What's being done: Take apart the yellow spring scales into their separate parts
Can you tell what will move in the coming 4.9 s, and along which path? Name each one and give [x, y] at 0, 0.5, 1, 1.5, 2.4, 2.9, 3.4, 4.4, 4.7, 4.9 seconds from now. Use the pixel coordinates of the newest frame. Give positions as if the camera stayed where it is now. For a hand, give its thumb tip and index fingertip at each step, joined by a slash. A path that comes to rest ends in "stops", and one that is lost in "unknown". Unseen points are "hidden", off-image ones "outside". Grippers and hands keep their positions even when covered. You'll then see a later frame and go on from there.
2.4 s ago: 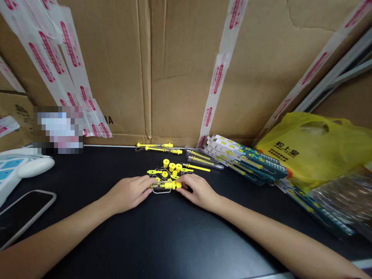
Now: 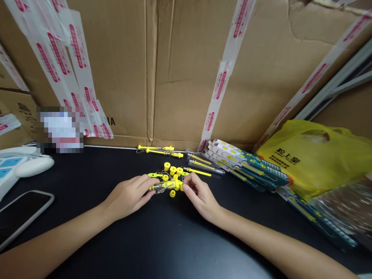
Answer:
yellow spring scale with hook: [160, 186] [159, 186] [156, 190] [143, 192] [142, 196] [143, 195] [140, 195] [147, 199] stops
metal wire handle loop: [160, 190] [161, 189] [164, 196] hidden hidden [169, 194] [168, 198] [174, 208] [174, 206] [174, 205]
yellow round end cap: [177, 184] [176, 180] [169, 187] [171, 182] [170, 184] [170, 184] [169, 186] [174, 195] [175, 195] [173, 192]
flat yellow spring holder: [171, 184] [170, 183] [163, 188] [165, 184] hidden hidden [165, 187] [168, 196] [168, 196] [167, 194]
left hand: [152, 190]/[158, 183] [154, 192]/[159, 180] [156, 194]/[162, 184] [162, 190]/[164, 180] [158, 193]/[164, 184] [159, 192]/[164, 185] [161, 192]/[162, 185] [166, 201]/[169, 194] [166, 200]/[168, 194] [165, 197]/[167, 189]
right hand: [184, 186]/[184, 190] [171, 192]/[168, 200] [165, 203]/[164, 207] [165, 197]/[165, 199] [170, 203]/[172, 208] [172, 202]/[171, 204] [171, 201]/[170, 206] [174, 198]/[174, 203] [175, 197]/[175, 203] [172, 195]/[171, 198]

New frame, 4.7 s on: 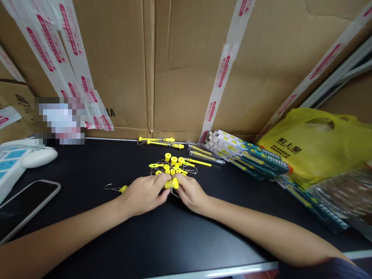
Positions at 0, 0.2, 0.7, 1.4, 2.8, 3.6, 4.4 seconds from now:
yellow spring scale with hook: [149, 187] [147, 186] [151, 186] [147, 185] [145, 180] [142, 175] [145, 180]
metal wire handle loop: [175, 193] [174, 192] [175, 190] hidden [173, 188] hidden [157, 160]
yellow round end cap: [175, 184] [174, 180] [174, 180] [173, 178] [171, 177] [167, 169] [171, 176]
flat yellow spring holder: [169, 184] [167, 182] [167, 181] [167, 180] hidden [160, 170] [164, 178]
left hand: [167, 188]/[169, 183] [166, 185]/[168, 178] [167, 184]/[167, 173] [165, 184]/[175, 171] [163, 181]/[173, 171] [160, 174]/[163, 164] [163, 182]/[164, 175]
right hand: [175, 185]/[176, 191] [173, 183]/[172, 186] [172, 180]/[169, 183] unknown

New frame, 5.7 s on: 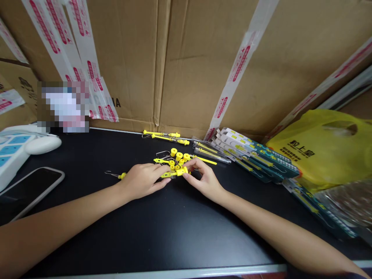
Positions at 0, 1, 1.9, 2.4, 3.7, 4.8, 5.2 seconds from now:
yellow spring scale with hook: [151, 175] [142, 178] [134, 179] stops
yellow round end cap: [182, 171] [183, 180] [183, 175] [183, 179] [185, 171] [191, 163] [191, 163]
left hand: [167, 179]/[168, 172] [163, 180]/[162, 176] [176, 212]/[169, 207] [172, 203]/[164, 200] [174, 202]/[167, 200] [181, 172]/[180, 171] [180, 171]/[181, 171]
right hand: [184, 174]/[184, 170] [183, 182]/[180, 179] [185, 170]/[184, 171] [181, 184]/[179, 179] [183, 176]/[181, 171] [191, 164]/[191, 160] [189, 165]/[190, 162]

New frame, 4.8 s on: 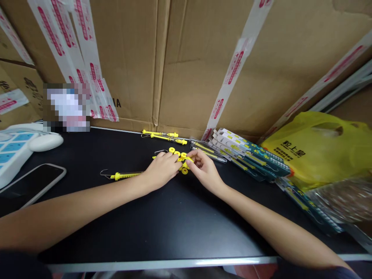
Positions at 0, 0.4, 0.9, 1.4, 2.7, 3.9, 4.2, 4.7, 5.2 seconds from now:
yellow spring scale with hook: [133, 175] [133, 175] [133, 175] [133, 175] [133, 175] [144, 178] [157, 175] [163, 169] [160, 170]
yellow round end cap: [188, 160] [188, 161] [186, 161] [180, 166] [168, 156] [151, 156] stops
flat yellow spring holder: [161, 172] [161, 172] [161, 172] [161, 172] [161, 172] [168, 180] [177, 175] [183, 166] [185, 166]
flat yellow spring holder: hidden hidden [170, 164] [174, 162] [158, 159] stops
left hand: [178, 170]/[177, 169] [177, 168]/[178, 168] [173, 168]/[172, 165] [172, 160]/[171, 160] [152, 160]/[153, 158] [164, 183]/[166, 179] [164, 180]/[166, 172] [161, 174]/[162, 170] [163, 176]/[163, 169]
right hand: [187, 161]/[188, 158] [186, 162]/[186, 160] [185, 162]/[186, 161] [181, 172]/[180, 167] [169, 159]/[169, 155] [173, 188]/[172, 180] [177, 180]/[175, 175] [185, 168]/[184, 168] [183, 171]/[183, 165]

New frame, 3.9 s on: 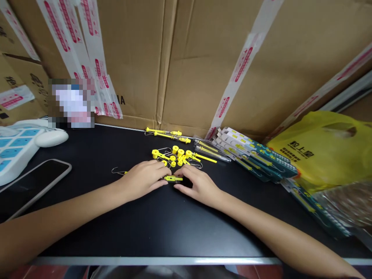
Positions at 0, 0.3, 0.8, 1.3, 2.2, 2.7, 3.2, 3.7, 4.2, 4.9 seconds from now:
yellow spring scale with hook: [148, 176] [161, 173] [167, 167] [165, 168] [162, 169] [162, 170] [161, 171] [162, 172] [159, 175] [158, 177]
flat yellow spring holder: [173, 178] [182, 173] [189, 165] [192, 165] [184, 168] [181, 174] [182, 176] [183, 172] [178, 179] [178, 179]
left hand: [167, 181]/[169, 177] [167, 178]/[169, 170] [164, 172]/[165, 168] [166, 174]/[166, 168] [165, 171]/[166, 171] [165, 173]/[167, 172] [165, 174]/[168, 172] [165, 175]/[167, 170] [166, 177]/[168, 175] [168, 181]/[168, 180]
right hand: [176, 186]/[175, 178] [180, 178]/[178, 174] [189, 166]/[188, 167] [187, 169]/[187, 164] [208, 151]/[204, 144] [205, 156]/[200, 148] [190, 170]/[186, 166] [185, 172]/[184, 179] [180, 184]/[177, 180] [180, 183]/[176, 181]

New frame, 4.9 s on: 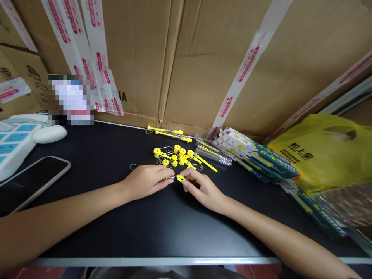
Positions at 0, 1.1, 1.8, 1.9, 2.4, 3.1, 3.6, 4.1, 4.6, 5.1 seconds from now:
yellow spring scale with hook: [160, 176] [158, 178] [156, 178] [156, 177] [155, 176] [155, 174] [157, 177] [159, 175] [165, 175] [175, 164]
flat yellow spring holder: [181, 178] [180, 181] [179, 182] [179, 181] [178, 182] [180, 182] [183, 168] [181, 164] hidden hidden
left hand: [171, 180]/[171, 179] [171, 181]/[169, 181] [169, 181]/[168, 178] [170, 181]/[171, 177] [170, 181]/[173, 181] [170, 179]/[175, 180] [170, 182]/[175, 178] [163, 178]/[172, 173] [166, 176]/[172, 173] [162, 165]/[169, 156]
right hand: [184, 183]/[179, 180] [183, 185]/[178, 182] [180, 188]/[179, 184] [181, 188]/[178, 183] [181, 183]/[179, 187] [182, 179]/[179, 187] [186, 171]/[185, 172] [181, 165]/[180, 164] [173, 182]/[173, 176] [183, 172]/[184, 170]

